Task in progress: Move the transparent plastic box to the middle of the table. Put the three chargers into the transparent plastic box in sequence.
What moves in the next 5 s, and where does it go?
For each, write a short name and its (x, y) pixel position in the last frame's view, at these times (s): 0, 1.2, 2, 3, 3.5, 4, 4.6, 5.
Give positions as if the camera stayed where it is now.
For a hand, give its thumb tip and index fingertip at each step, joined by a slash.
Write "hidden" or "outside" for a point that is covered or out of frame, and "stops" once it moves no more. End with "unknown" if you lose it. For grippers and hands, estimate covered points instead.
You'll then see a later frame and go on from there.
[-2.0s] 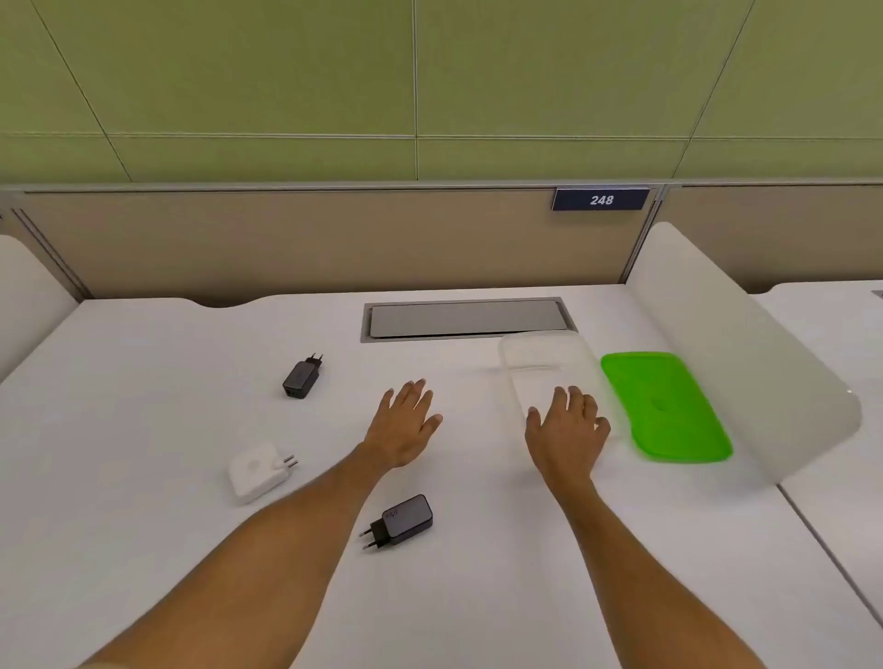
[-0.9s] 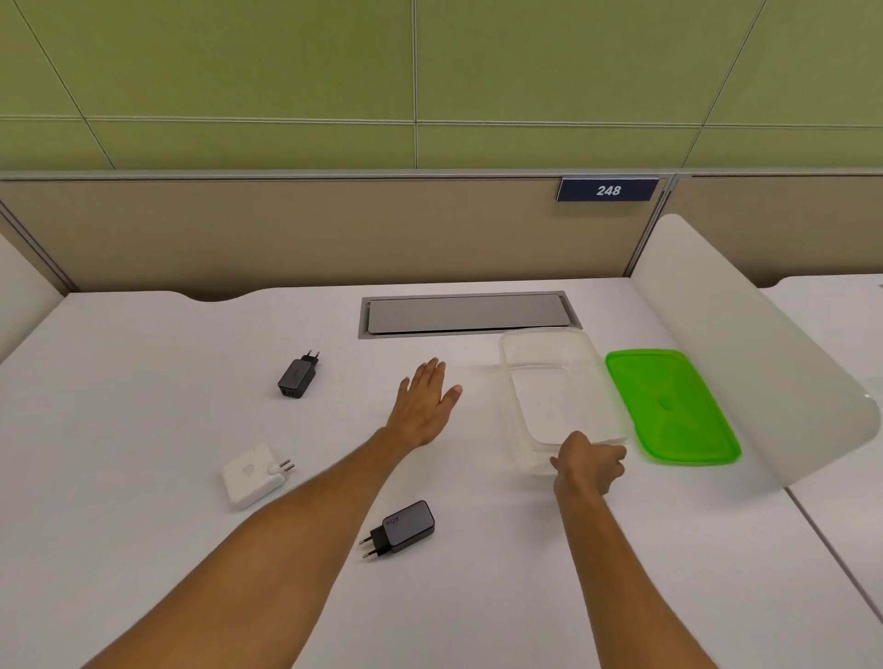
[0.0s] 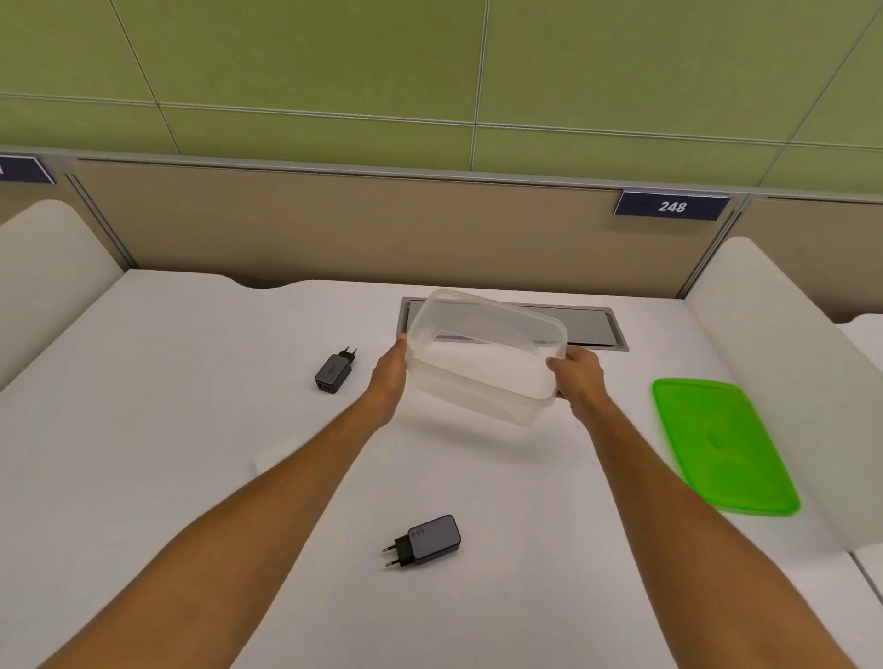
transparent plastic box: (483, 357) (500, 382) stops
larger dark gray charger: (429, 541) (429, 541) (429, 541) (421, 546) (432, 426) (470, 383) (457, 396) (460, 399)
left hand: (401, 336)/(411, 346) (430, 399)/(426, 394) (396, 441)/(388, 417) (393, 490)/(391, 453) stops
right hand: (550, 365)/(549, 355) (558, 356)/(555, 362) (499, 379)/(506, 356) (429, 554)/(420, 531) (434, 435)/(433, 413) (469, 396)/(479, 381) (455, 398)/(471, 387) (372, 360)/(382, 347)

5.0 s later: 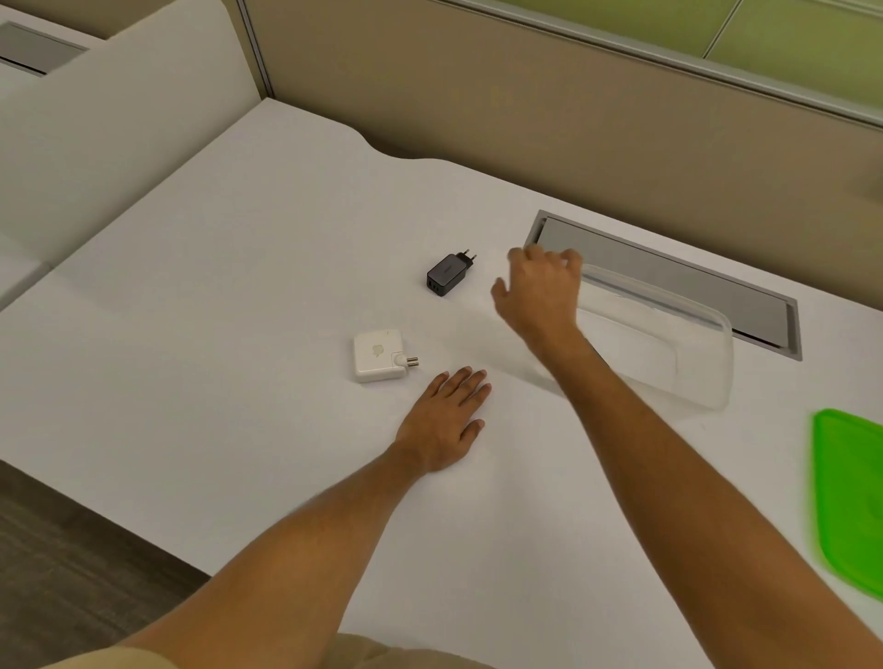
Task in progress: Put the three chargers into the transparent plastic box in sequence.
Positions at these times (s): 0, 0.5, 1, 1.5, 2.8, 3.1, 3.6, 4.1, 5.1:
white square charger: (379, 355) (379, 355) (373, 354) (390, 338) (647, 354) (636, 363) (634, 368) (641, 372) (641, 372)
right hand: (505, 277)/(519, 265) (394, 376)/(390, 322) (382, 379)/(374, 324) (399, 366)/(395, 308) (629, 379)/(660, 351) (639, 384)/(650, 363) (639, 391)/(651, 371) (608, 267)/(609, 248) (463, 285)/(441, 254)

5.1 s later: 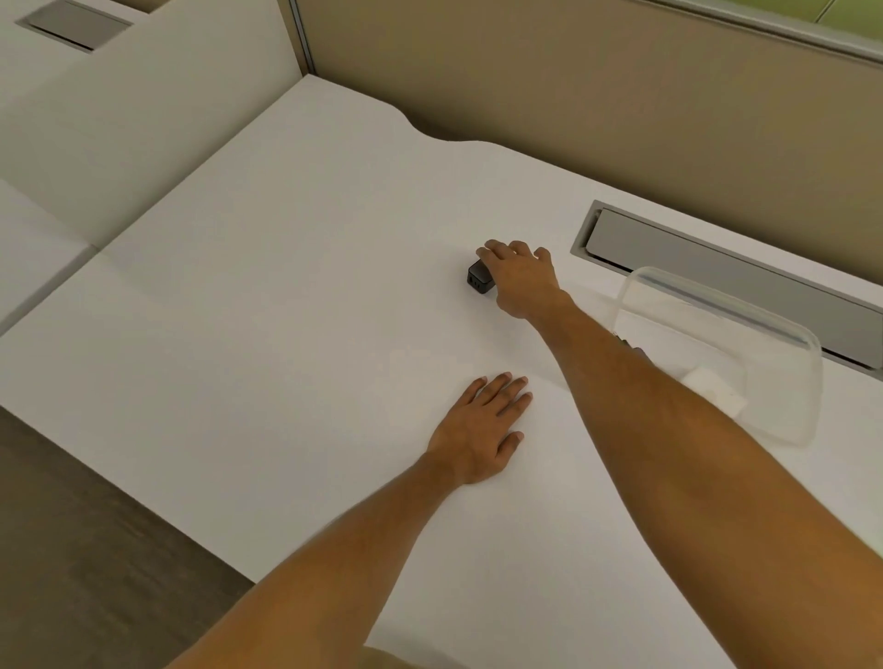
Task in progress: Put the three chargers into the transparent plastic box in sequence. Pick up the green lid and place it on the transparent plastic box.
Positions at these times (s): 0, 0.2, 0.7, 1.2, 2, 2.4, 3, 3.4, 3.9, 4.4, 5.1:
small dark gray charger: (484, 273) (481, 276) (480, 281) (511, 249) (680, 281) (659, 322) (644, 326) (657, 335) stops
right hand: (508, 284)/(485, 249) (500, 286)/(475, 256) (494, 281)/(482, 265) (526, 268)/(525, 233) (675, 302)/(703, 270) (655, 337)/(672, 309) (645, 335)/(659, 316) (691, 328)/(694, 312) (814, 361)/(816, 353) outside outside

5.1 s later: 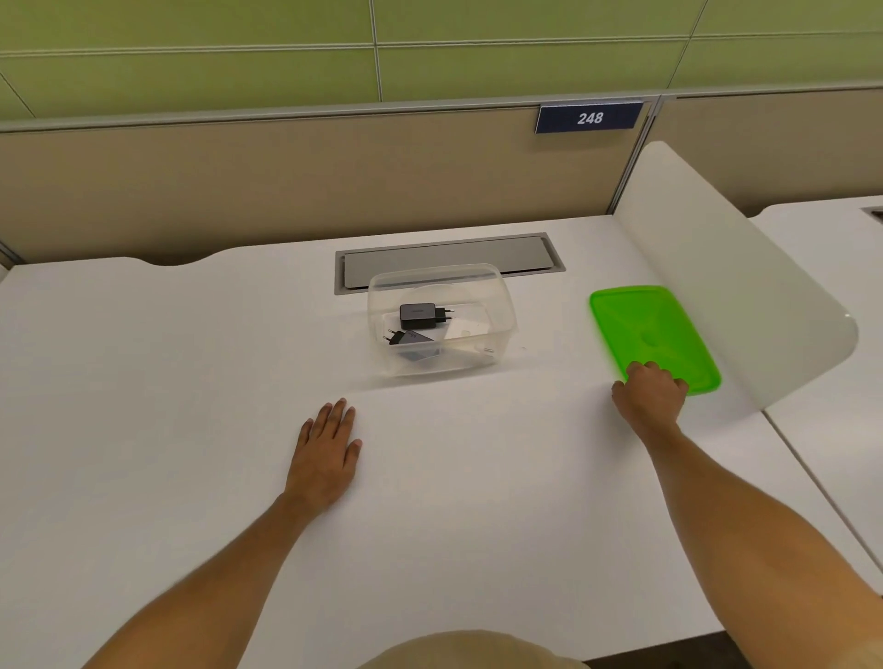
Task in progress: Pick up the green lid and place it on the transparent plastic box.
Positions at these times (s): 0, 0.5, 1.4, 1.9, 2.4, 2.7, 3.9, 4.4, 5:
green plastic lid: (653, 338) (651, 341) (616, 241) (472, 201) (404, 262) (437, 269) (444, 317) stops
left hand: (353, 438)/(346, 408) (358, 431)/(348, 404) (370, 348)/(354, 320) (383, 301)/(360, 268) (351, 293)/(329, 253) (366, 289)/(348, 250) (396, 336)/(370, 312) (385, 320)/(375, 331) (385, 329)/(378, 342)
right hand: (630, 391)/(635, 388) (642, 401)/(640, 391) (640, 296)/(639, 281) (542, 222)/(529, 214) (489, 214)/(478, 206) (523, 205)/(526, 216) (493, 285)/(498, 265) (494, 290)/(511, 303) (490, 283)/(512, 301)

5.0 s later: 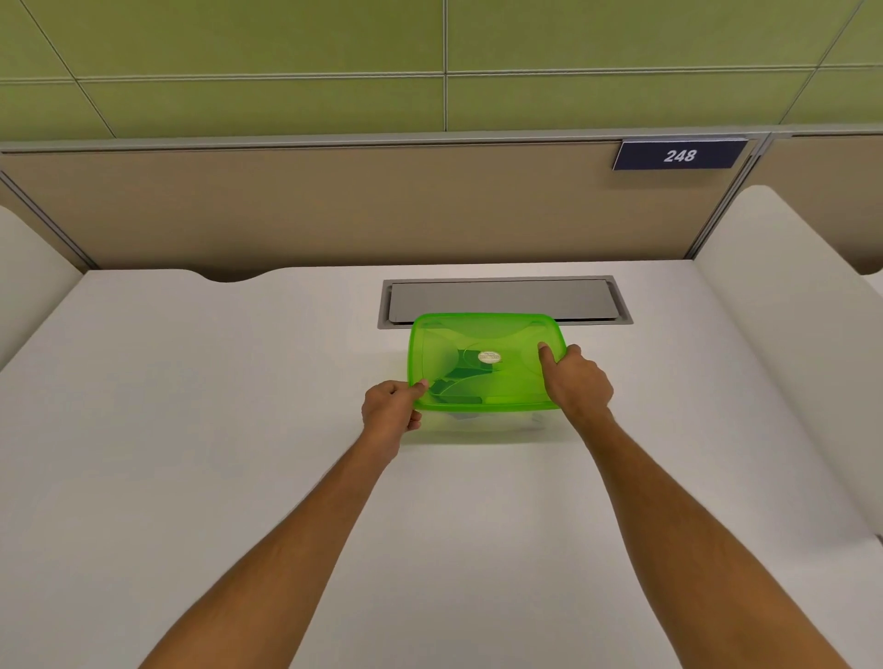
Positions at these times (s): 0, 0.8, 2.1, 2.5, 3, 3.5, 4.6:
left hand: (425, 384)/(416, 396) (416, 301)/(410, 322) (421, 345)/(404, 372) (405, 356)/(407, 381) (404, 362)/(411, 382) (413, 356)/(410, 385) (401, 366)/(405, 388)
right hand: (546, 343)/(569, 361) (546, 343)/(570, 362) (545, 342)/(570, 362) (545, 342)/(570, 362) (547, 345)/(572, 364) (551, 352)/(572, 371) (548, 319)/(555, 329)

